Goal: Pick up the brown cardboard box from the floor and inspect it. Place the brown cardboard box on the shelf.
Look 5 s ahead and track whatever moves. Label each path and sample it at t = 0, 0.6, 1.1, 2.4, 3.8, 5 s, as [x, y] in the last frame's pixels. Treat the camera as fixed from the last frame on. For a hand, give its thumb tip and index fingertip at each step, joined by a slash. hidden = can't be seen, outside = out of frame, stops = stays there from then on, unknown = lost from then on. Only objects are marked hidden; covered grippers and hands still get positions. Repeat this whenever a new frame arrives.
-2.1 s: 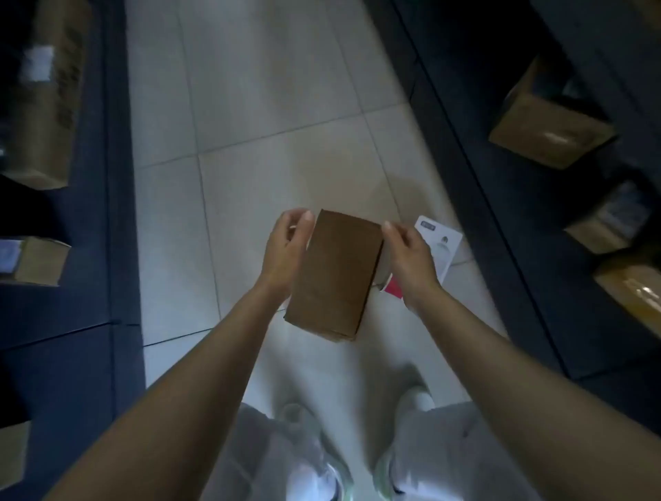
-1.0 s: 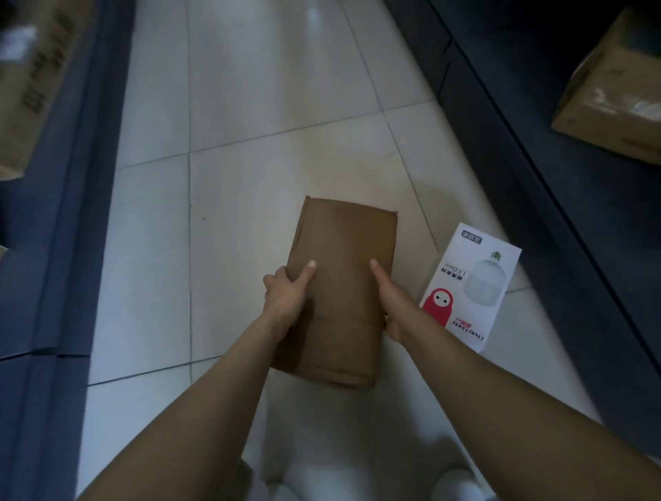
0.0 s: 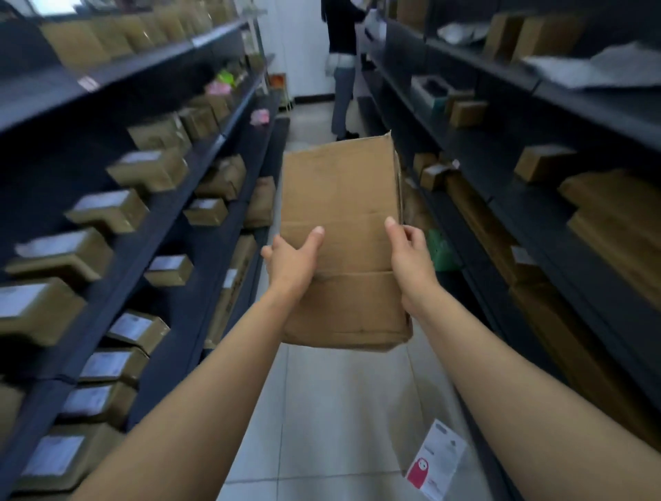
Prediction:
brown cardboard box: [343, 244] [309, 108] [239, 96] [242, 157] [258, 228] [267, 253]
left hand: [317, 223]/[274, 230] [253, 97]/[183, 85] [203, 103]/[135, 104] [173, 74]/[137, 102] [213, 119]/[157, 168] [211, 204]/[203, 203]
right hand: [389, 217]/[391, 226] [390, 97]/[387, 131] [321, 49]/[312, 99] [293, 167]/[314, 126] [252, 147]/[308, 141] [284, 210]/[328, 178]

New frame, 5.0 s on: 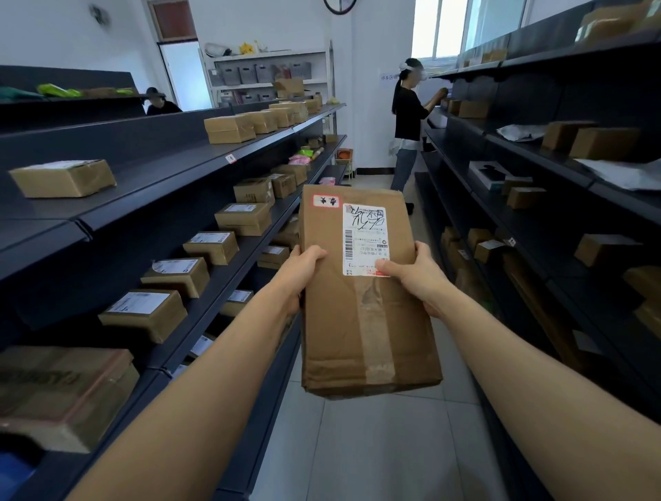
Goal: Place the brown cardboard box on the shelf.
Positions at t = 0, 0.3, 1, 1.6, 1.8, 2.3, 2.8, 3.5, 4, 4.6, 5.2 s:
brown cardboard box: [365, 289] [353, 266] [327, 218] [341, 172] [366, 167] [456, 170] [484, 173] [465, 202] [469, 217] [524, 238] [565, 256]
left hand: [324, 251]/[311, 250] [308, 240]/[295, 222] [284, 208]/[274, 185] [313, 163]/[297, 145] [339, 158]/[330, 142] [422, 152]/[426, 138] [451, 154]/[456, 142] [443, 164]/[443, 166] [455, 175]/[451, 179] [512, 187]/[511, 192] [549, 200]/[557, 202]
right hand: [374, 261]/[406, 243] [362, 250]/[398, 219] [329, 211]/[365, 177] [350, 169]/[378, 137] [375, 163]/[406, 135] [452, 156]/[494, 137] [479, 158]/[520, 141] [460, 170]/[492, 166] [470, 181]/[498, 183] [525, 194]/[556, 202] [563, 209]/[590, 220]

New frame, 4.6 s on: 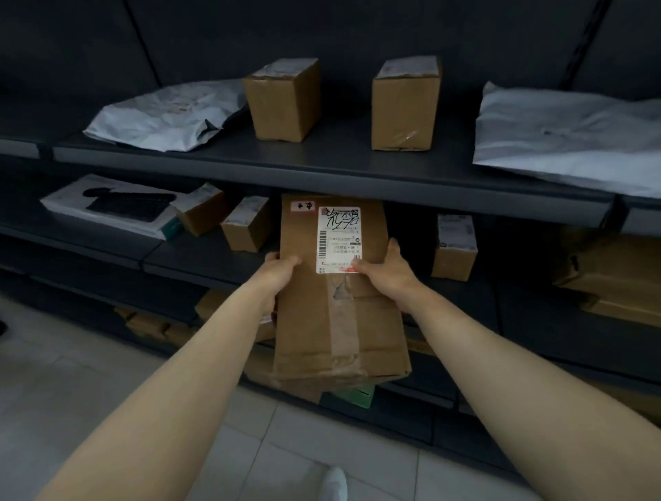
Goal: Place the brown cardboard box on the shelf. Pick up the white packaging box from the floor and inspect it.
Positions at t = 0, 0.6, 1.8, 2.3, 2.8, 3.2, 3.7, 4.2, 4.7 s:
brown cardboard box: [338, 291] [371, 261] [362, 256] [363, 257] [371, 264] stops
left hand: [298, 256]/[285, 256] [347, 228]/[334, 218] [332, 235]/[312, 222] [329, 247]/[310, 236] [328, 240]/[321, 226] [380, 285]/[391, 255] outside unknown
right hand: [351, 259]/[392, 235] [386, 232]/[415, 224] [380, 244]/[404, 231] [381, 256]/[396, 248] [390, 243]/[396, 232] [510, 302]/[492, 265] unknown

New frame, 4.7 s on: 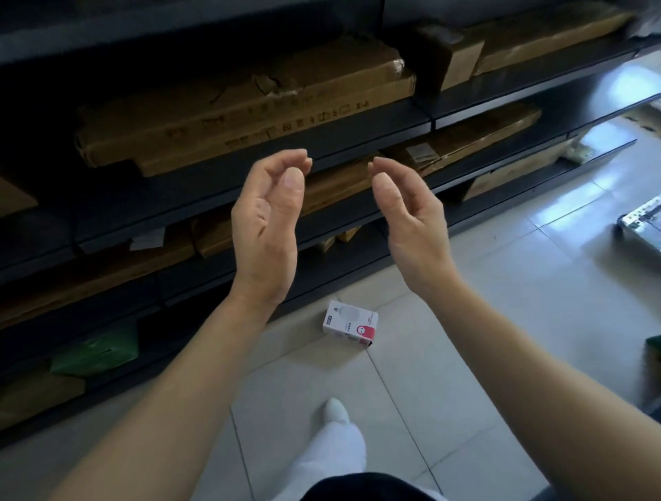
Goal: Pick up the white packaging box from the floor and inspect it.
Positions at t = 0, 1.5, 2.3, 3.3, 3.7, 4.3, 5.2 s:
white light bulb box: [350, 322] [350, 322] [344, 322] [287, 256] [239, 224] [219, 242] [238, 261]
left hand: [294, 173]/[306, 157] [347, 308]/[347, 305] [341, 321]/[344, 323] [309, 236]/[302, 254] [289, 184]/[258, 230] [344, 133]/[236, 280] [268, 265]/[295, 234]
right hand: [375, 182]/[372, 163] [355, 277]/[353, 278] [345, 306]/[349, 308] [314, 214]/[302, 215] [306, 149]/[270, 144] [334, 123]/[231, 93] [314, 206]/[272, 180]

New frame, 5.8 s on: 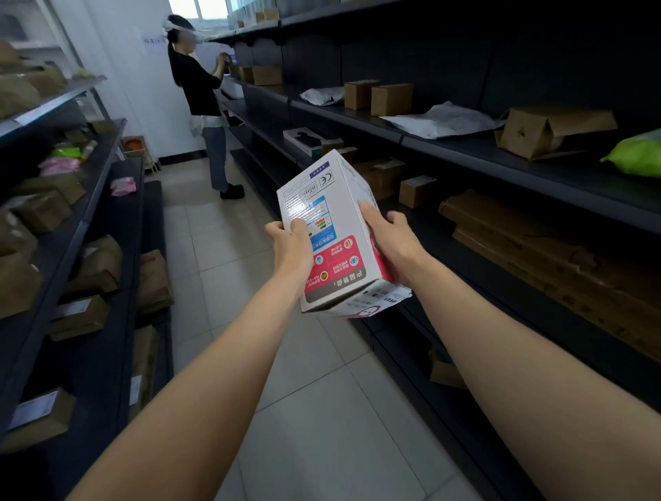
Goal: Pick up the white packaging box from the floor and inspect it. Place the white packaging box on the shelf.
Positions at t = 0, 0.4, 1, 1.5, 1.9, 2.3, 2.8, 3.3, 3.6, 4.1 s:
white light bulb box: [339, 236] [332, 245] [285, 226] [197, 200] [124, 177] [44, 155] outside outside outside outside
left hand: [298, 222]/[293, 230] [320, 204]/[280, 215] [247, 209]/[262, 213] [167, 207]/[163, 189] [97, 192]/[64, 178] [15, 170]/outside outside outside outside outside
right hand: [355, 203]/[375, 213] [343, 214]/[350, 245] [310, 212]/[301, 202] [224, 201]/[211, 181] [163, 182]/[152, 159] [96, 164]/[73, 135] outside outside outside outside

